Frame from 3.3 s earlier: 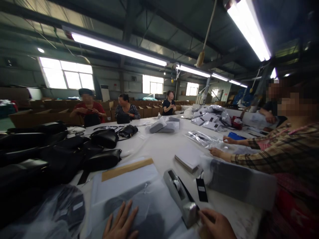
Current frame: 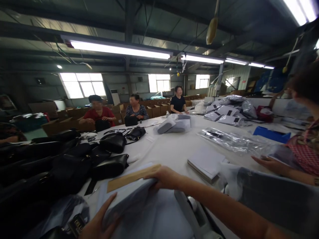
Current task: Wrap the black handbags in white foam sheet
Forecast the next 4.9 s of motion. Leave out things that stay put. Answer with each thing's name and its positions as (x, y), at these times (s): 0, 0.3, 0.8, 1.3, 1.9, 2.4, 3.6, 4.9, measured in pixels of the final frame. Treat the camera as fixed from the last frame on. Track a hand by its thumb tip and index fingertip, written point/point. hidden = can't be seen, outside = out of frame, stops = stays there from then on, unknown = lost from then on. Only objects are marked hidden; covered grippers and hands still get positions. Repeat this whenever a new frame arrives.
foam-wrapped handbag: (129, 198) (158, 153) (171, 146) (175, 149) stops
white foam sheet: (152, 219) (152, 219) (152, 219) (152, 219) (152, 219) outside hidden hidden
left hand: (117, 207)/(114, 189) (127, 190)/(121, 173) outside/(132, 226) outside outside unknown
right hand: (151, 192)/(144, 178) (169, 151)/(165, 145) (174, 144)/(172, 138) outside/(147, 227) outside outside unknown

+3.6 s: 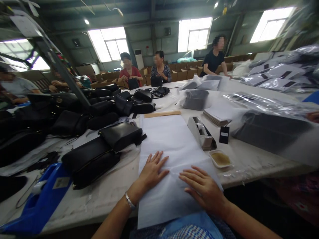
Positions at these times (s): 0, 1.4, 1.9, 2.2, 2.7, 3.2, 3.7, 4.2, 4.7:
black handbag with tags: (120, 136) (120, 136) (128, 132) (132, 129) (141, 124) (170, 140) (172, 147) (170, 144) (170, 144)
right hand: (186, 191)/(179, 180) (155, 150)/(151, 149) unknown

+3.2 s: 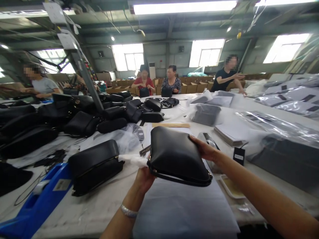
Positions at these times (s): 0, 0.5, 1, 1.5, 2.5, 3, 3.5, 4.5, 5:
black handbag with tags: (177, 156) (178, 162) (177, 159) (177, 159) (177, 159) (178, 161) (178, 161) (178, 173) (178, 173)
white foam sheet: (182, 196) (182, 196) (182, 196) (182, 196) (182, 196) (171, 140) (171, 136) (178, 139) (174, 146)
left hand: (151, 156)/(152, 150) (144, 157)/(143, 150) (137, 157)/(138, 152) (144, 154)/(139, 145) (177, 173)/(180, 155) (179, 177)/(179, 156) (182, 181)/(181, 155) (177, 143)/(174, 142) (157, 150)/(163, 146)
right hand: (190, 137)/(182, 145) (186, 141)/(182, 147) (186, 141)/(188, 140) (187, 146)/(192, 141) (206, 148)/(203, 146) (173, 133)/(172, 130) (174, 129)/(173, 128) (175, 123)/(175, 122) (188, 153)/(181, 150)

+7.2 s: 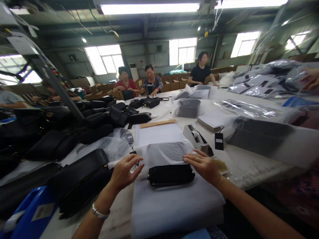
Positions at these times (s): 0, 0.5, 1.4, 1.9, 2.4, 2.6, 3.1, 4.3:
white foam sheet: (165, 154) (175, 192) (175, 200) (166, 189) (166, 179) (166, 178) (168, 163) (164, 163)
left hand: (143, 164)/(144, 159) (170, 176)/(173, 161) (170, 177)/(172, 163) (173, 178)/(171, 160) (168, 170)/(171, 154) (168, 171)/(171, 154) unknown
right hand: (191, 160)/(183, 160) (201, 173)/(192, 171) (199, 204)/(197, 207) (187, 165)/(186, 166) (182, 193)/(176, 171) (181, 175)/(173, 170) (171, 150)/(171, 150) (170, 150)/(173, 150)

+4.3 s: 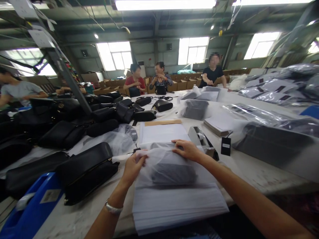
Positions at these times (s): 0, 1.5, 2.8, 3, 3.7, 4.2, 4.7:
white foam sheet: (167, 163) (171, 161) (176, 164) (175, 163) (177, 158) (176, 159) (175, 162)
left hand: (148, 154)/(147, 152) (160, 152)/(160, 153) (172, 160)/(174, 153) stops
right hand: (174, 150)/(176, 151) (173, 150)/(175, 150) (209, 143)/(210, 141) (210, 143)/(208, 147) (216, 143)/(213, 145) (216, 154)/(216, 158) (219, 155)/(220, 158)

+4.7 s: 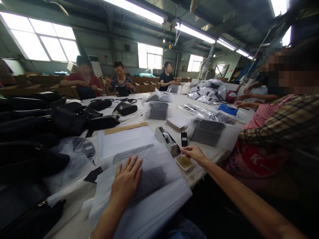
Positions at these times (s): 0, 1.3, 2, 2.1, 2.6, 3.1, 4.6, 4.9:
white foam sheet: (145, 169) (145, 170) (145, 170) (145, 170) (145, 171) (144, 171) (137, 172) (137, 172)
left hand: (140, 170)/(142, 159) (140, 169)/(143, 160) (140, 170)/(143, 160) (140, 170)/(143, 160) (140, 170)/(142, 160) (140, 170)/(142, 160) (120, 164)/(119, 147) (121, 164)/(119, 147)
right hand: (181, 149)/(182, 151) (148, 153)/(145, 146) (169, 135)/(170, 135) (172, 139)/(174, 141) (175, 139)/(175, 141) (175, 149)/(177, 154) (126, 164)/(132, 157) (126, 165)/(132, 156)

